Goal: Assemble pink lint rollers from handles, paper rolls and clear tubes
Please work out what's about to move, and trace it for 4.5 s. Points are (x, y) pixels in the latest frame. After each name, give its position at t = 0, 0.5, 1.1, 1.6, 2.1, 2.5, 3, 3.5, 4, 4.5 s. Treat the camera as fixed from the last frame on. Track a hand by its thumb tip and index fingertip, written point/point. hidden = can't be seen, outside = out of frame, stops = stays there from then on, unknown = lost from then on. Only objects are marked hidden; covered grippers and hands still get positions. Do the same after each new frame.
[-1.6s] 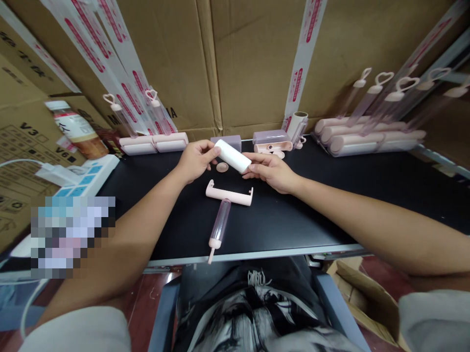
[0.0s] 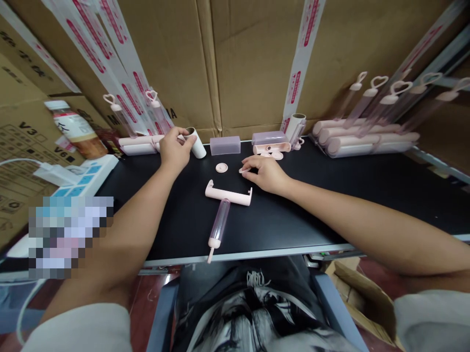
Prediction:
pink roller frame with clear handle: (225, 204) (225, 204) (226, 207) (232, 161) (235, 172) (235, 161) (240, 153) (242, 179) (245, 176) (238, 181)
left hand: (194, 138)/(188, 135) (197, 145)/(194, 132) (232, 201)/(222, 202) (229, 153)/(216, 164) (236, 172)/(247, 170) (240, 160)/(240, 159) (246, 152)/(247, 150) (251, 179)/(257, 175) (253, 176)/(253, 176) (239, 176)/(250, 178)
right hand: (244, 173)/(241, 174) (244, 177)/(232, 166) (246, 169)/(237, 160) (242, 177)/(239, 172) (251, 190)/(249, 183) (247, 177)/(243, 171) (256, 171)/(255, 168) (266, 185)/(265, 183) (258, 185)/(257, 183) unknown

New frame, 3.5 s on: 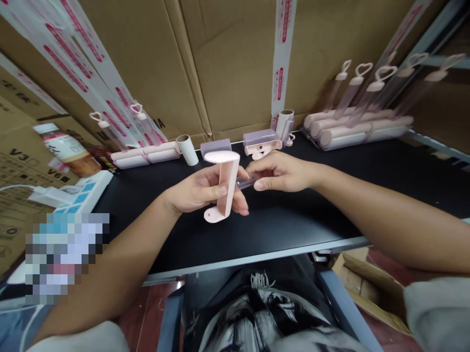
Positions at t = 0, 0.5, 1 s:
left hand: (234, 187)/(243, 181) (240, 182)/(243, 180) (223, 185)/(237, 184)

